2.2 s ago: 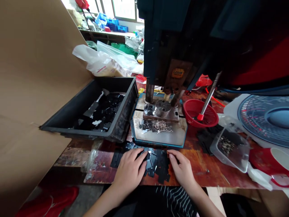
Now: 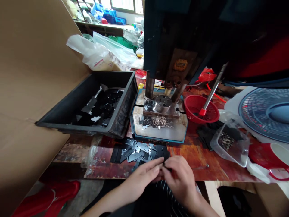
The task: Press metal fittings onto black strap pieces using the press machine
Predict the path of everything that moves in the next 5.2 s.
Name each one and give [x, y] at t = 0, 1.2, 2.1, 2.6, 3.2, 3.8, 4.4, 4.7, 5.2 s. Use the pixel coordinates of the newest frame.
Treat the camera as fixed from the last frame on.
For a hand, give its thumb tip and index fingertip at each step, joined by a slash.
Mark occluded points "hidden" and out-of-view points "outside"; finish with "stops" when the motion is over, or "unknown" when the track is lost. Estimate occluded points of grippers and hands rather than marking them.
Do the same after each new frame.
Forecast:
black strap piece: [163, 164] [163, 125] [161, 98] stops
left hand: [158, 167]/[165, 160] [160, 126]/[163, 123] [157, 99]/[159, 95] [143, 120]/[145, 118] [147, 137]/[150, 125] [145, 140]/[150, 132] [146, 136]/[151, 133] [148, 132]/[155, 126] [160, 136]/[166, 133]
right hand: [164, 168]/[164, 167] [173, 127]/[170, 126] [165, 100]/[164, 98] [177, 120]/[175, 120] [173, 131]/[169, 129] [159, 133]/[156, 123] [174, 135]/[173, 126] [173, 131]/[171, 124] [176, 131]/[174, 124]

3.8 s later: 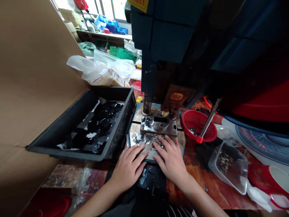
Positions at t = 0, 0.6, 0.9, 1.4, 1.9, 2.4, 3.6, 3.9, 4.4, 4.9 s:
left hand: [142, 162]/[148, 153] [143, 159]/[149, 157] [146, 156]/[152, 150] [158, 159]/[165, 157] [157, 160]/[164, 158] [157, 159]/[164, 157] [158, 158]/[161, 159] [154, 136]/[155, 132] [151, 119]/[152, 117] [157, 117]/[158, 116]
right hand: [157, 155]/[154, 145] [173, 157]/[171, 146] [171, 152]/[170, 144] [175, 152]/[173, 144] [175, 155]/[173, 146] [173, 154]/[171, 144] [180, 168]/[176, 164] [175, 140]/[171, 140] [162, 121]/[160, 120] [166, 125]/[164, 118]

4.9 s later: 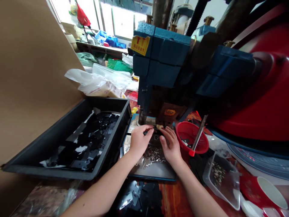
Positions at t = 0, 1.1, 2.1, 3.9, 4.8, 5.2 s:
black strap piece: [155, 131] [155, 131] [169, 136] hidden hidden hidden
left hand: [152, 129]/[153, 128] [141, 141]/[143, 137] [129, 187]/[134, 182] unknown
right hand: [161, 137]/[159, 130] [200, 159]/[185, 152] [169, 131]/[170, 135] [158, 141]/[158, 132] [162, 160]/[153, 161] [159, 161]/[153, 159]

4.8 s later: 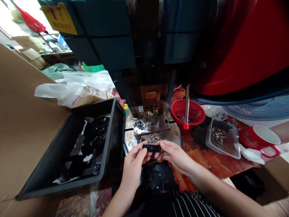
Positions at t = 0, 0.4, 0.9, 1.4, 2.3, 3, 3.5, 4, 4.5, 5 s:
black strap piece: [152, 148] [152, 148] [156, 148] [151, 120] [148, 119] stops
left hand: [147, 148]/[146, 143] [145, 146]/[147, 142] [148, 153]/[147, 141] [148, 120]/[148, 118] [144, 143]/[147, 140] [148, 151]/[150, 144] [147, 151]/[149, 146] [146, 146]/[147, 148] [143, 146]/[144, 148] [138, 142]/[141, 140]
right hand: [160, 143]/[154, 146] [158, 145]/[154, 145] [165, 153]/[158, 152] [155, 119]/[154, 118] [172, 132]/[170, 132] [161, 138]/[158, 132] [150, 129]/[149, 118] [180, 145]/[177, 139] [181, 157]/[175, 154] [162, 126]/[160, 126]

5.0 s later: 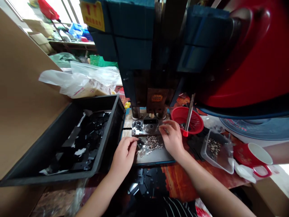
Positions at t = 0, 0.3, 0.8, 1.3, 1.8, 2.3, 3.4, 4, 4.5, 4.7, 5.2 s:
black strap piece: [150, 121] [150, 121] [150, 121] [150, 121] [150, 121] [150, 121] [150, 121] [166, 123] hidden hidden hidden
left hand: [136, 142]/[138, 141] [138, 136]/[137, 135] [147, 119]/[147, 119] [146, 120]/[146, 120] [146, 119]/[146, 118] [146, 119]/[146, 118] [133, 144]/[135, 140] [135, 185]/[139, 174] [136, 180]/[138, 178] [134, 178]/[137, 177] [136, 149]/[136, 147]
right hand: [161, 129]/[160, 129] [151, 121]/[150, 122] [156, 124]/[153, 120] [154, 126]/[151, 121] [152, 127]/[150, 122] [152, 128]/[150, 122] [185, 135]/[175, 137] [167, 119]/[168, 121] [152, 154]/[150, 154] [152, 153]/[150, 154] [152, 119]/[152, 120]

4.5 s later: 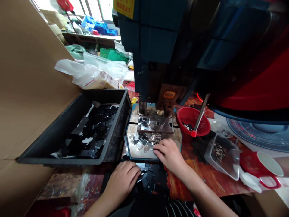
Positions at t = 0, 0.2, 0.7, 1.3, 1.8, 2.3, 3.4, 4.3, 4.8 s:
black strap piece: hidden hidden [144, 145] [147, 141] [152, 142] [157, 144] [156, 115] [157, 118] [157, 118]
left hand: [138, 173]/[140, 172] [137, 170]/[139, 170] [142, 143]/[141, 142] [146, 143]/[143, 137] [152, 144]/[150, 138] [152, 152]/[157, 147] [150, 117]/[152, 113] [145, 141]/[145, 141] [144, 133]/[147, 130]
right hand: [156, 150]/[154, 149] [156, 149]/[154, 150] [159, 116]/[158, 117] [160, 116]/[159, 117] [157, 146]/[154, 145] [164, 142]/[161, 142] [162, 118]/[161, 115] [175, 155]/[172, 148] [173, 159]/[169, 157]

